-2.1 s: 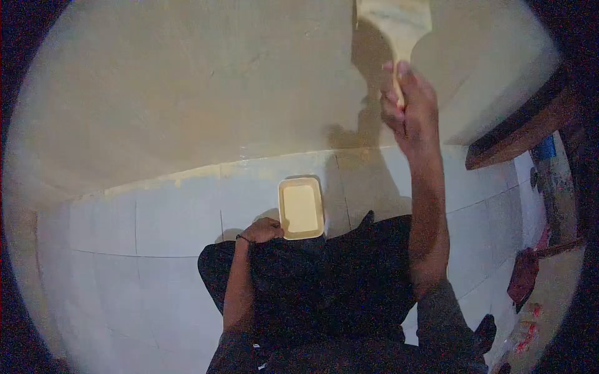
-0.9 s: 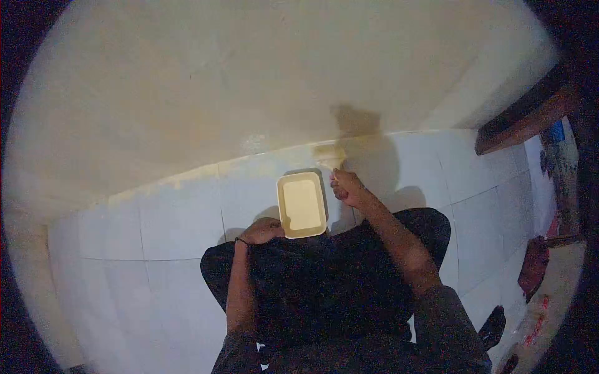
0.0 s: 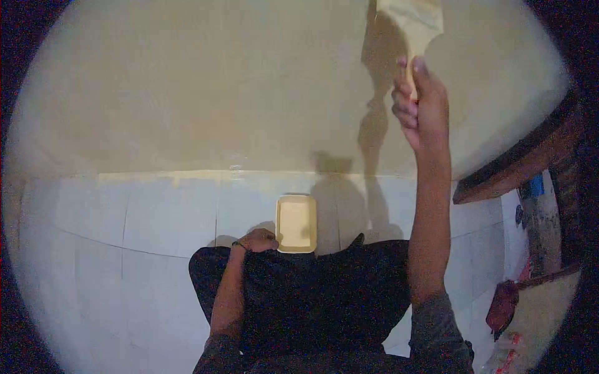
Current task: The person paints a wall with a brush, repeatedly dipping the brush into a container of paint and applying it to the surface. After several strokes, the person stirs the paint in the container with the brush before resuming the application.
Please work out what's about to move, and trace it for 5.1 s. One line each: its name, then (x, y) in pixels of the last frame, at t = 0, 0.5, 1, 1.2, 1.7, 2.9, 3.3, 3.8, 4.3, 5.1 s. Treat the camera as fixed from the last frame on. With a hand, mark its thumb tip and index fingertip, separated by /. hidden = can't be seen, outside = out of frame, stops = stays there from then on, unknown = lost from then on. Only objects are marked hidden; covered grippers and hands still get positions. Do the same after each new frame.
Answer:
wide paint brush: (414, 33) (346, 116) (321, 163) (323, 174) (316, 167) (360, 75) (323, 199) (314, 214) (315, 223) (316, 211)
left hand: (276, 244)/(274, 243) (279, 241)/(274, 241) (281, 242)/(276, 241) (286, 242)/(280, 241) (289, 243)/(281, 241) (285, 234)/(279, 235) (286, 239)/(279, 239) (288, 239)/(282, 240) (294, 238)/(287, 237) (295, 240)/(290, 238)
right hand: (416, 64)/(397, 66) (351, 143)/(343, 149) (326, 182)/(321, 188) (330, 184)/(323, 192) (320, 170)/(315, 176) (367, 101)/(353, 108) (333, 223)/(327, 226) (317, 228)/(313, 236) (316, 237)/(312, 244) (318, 228)/(314, 233)

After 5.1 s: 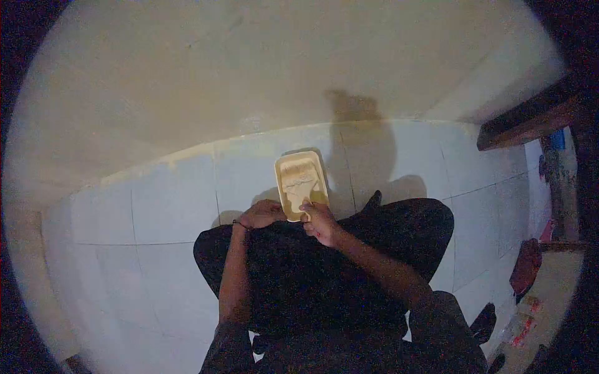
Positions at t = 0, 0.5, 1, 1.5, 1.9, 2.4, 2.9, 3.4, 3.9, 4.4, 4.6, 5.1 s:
wide paint brush: (300, 186) (301, 187) (305, 197) (305, 194) (305, 190) (305, 190) (305, 200) (307, 198) (305, 192) (309, 204) (308, 205) (303, 188)
right hand: (304, 204)/(302, 209) (305, 204)/(302, 210) (311, 214)/(306, 219) (307, 211)/(305, 218) (306, 207)/(306, 210) (308, 207)/(306, 212) (311, 215)/(308, 222) (310, 210)/(307, 218) (310, 208)/(307, 215) (314, 219)/(309, 226) (314, 217)/(308, 224) (308, 203)/(306, 210)

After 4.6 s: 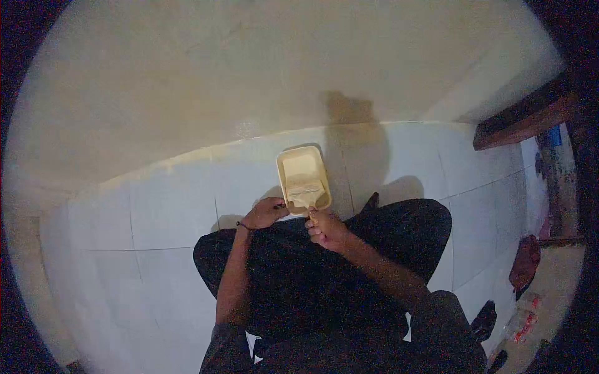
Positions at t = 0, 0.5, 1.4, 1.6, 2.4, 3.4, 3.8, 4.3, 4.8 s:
wide paint brush: (306, 195) (301, 179) (300, 179) (298, 173) (306, 173) (312, 169) (311, 172) (312, 175) (313, 168)
right hand: (312, 208)/(306, 215) (306, 193)/(304, 201) (308, 190)/(303, 199) (303, 183)/(301, 192) (312, 195)/(316, 195) (322, 197)/(329, 193) stops

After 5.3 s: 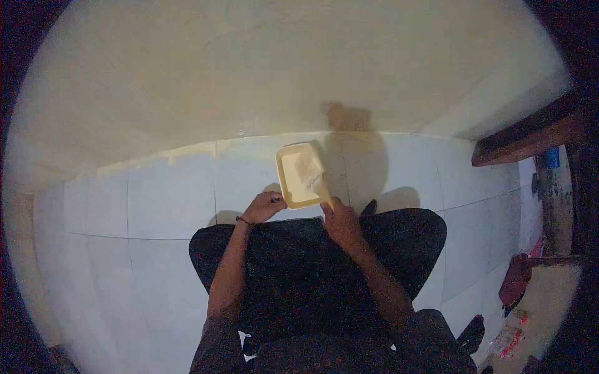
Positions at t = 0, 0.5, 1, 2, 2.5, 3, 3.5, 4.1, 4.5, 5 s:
wide paint brush: (314, 179) (314, 180) (316, 172) (314, 182) (312, 179) (317, 175) (315, 178) (317, 172) (316, 168) (325, 163)
right hand: (325, 206)/(330, 203) (325, 208)/(331, 206) (326, 203)/(333, 201) (324, 212)/(331, 207) (323, 209)/(331, 207) (330, 201)/(335, 201) (328, 206)/(335, 204) (327, 197)/(333, 197) (323, 190)/(327, 192) (329, 186)/(335, 188)

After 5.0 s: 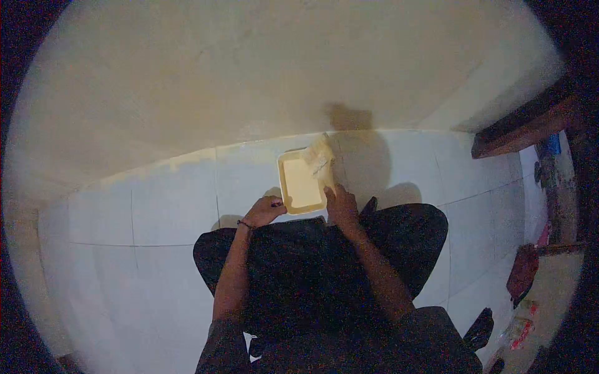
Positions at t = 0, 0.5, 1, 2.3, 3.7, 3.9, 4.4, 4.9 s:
wide paint brush: (322, 166) (310, 174) (302, 180) (302, 177) (306, 174) (304, 187) (302, 176) (310, 150)
right hand: (327, 189)/(334, 190) (317, 194)/(322, 196) (312, 192)/(306, 201) (310, 186)/(305, 196) (311, 190)/(306, 198) (313, 198)/(308, 206) (307, 188)/(303, 196) (316, 154)/(310, 162)

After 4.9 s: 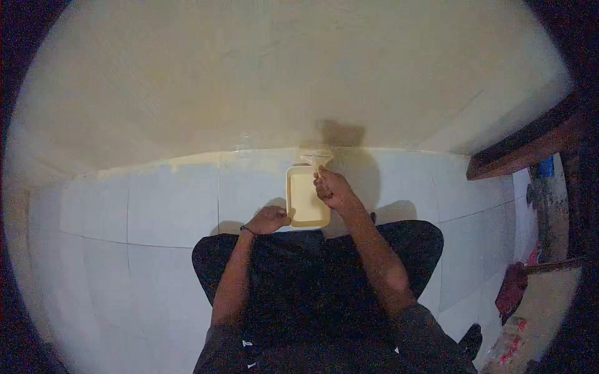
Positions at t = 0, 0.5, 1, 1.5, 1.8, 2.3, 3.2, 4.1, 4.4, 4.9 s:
wide paint brush: (316, 160) (339, 128) outside (387, 24) (329, 141) (323, 152) (365, 79) outside (380, 84) (353, 139)
right hand: (322, 165)/(315, 173) (348, 139)/(337, 150) outside (393, 62)/(373, 70) (332, 160)/(325, 166) (331, 151)/(326, 161) (384, 93)/(372, 103) (439, 26)/(421, 25) (386, 115)/(374, 121) (355, 159)/(350, 166)

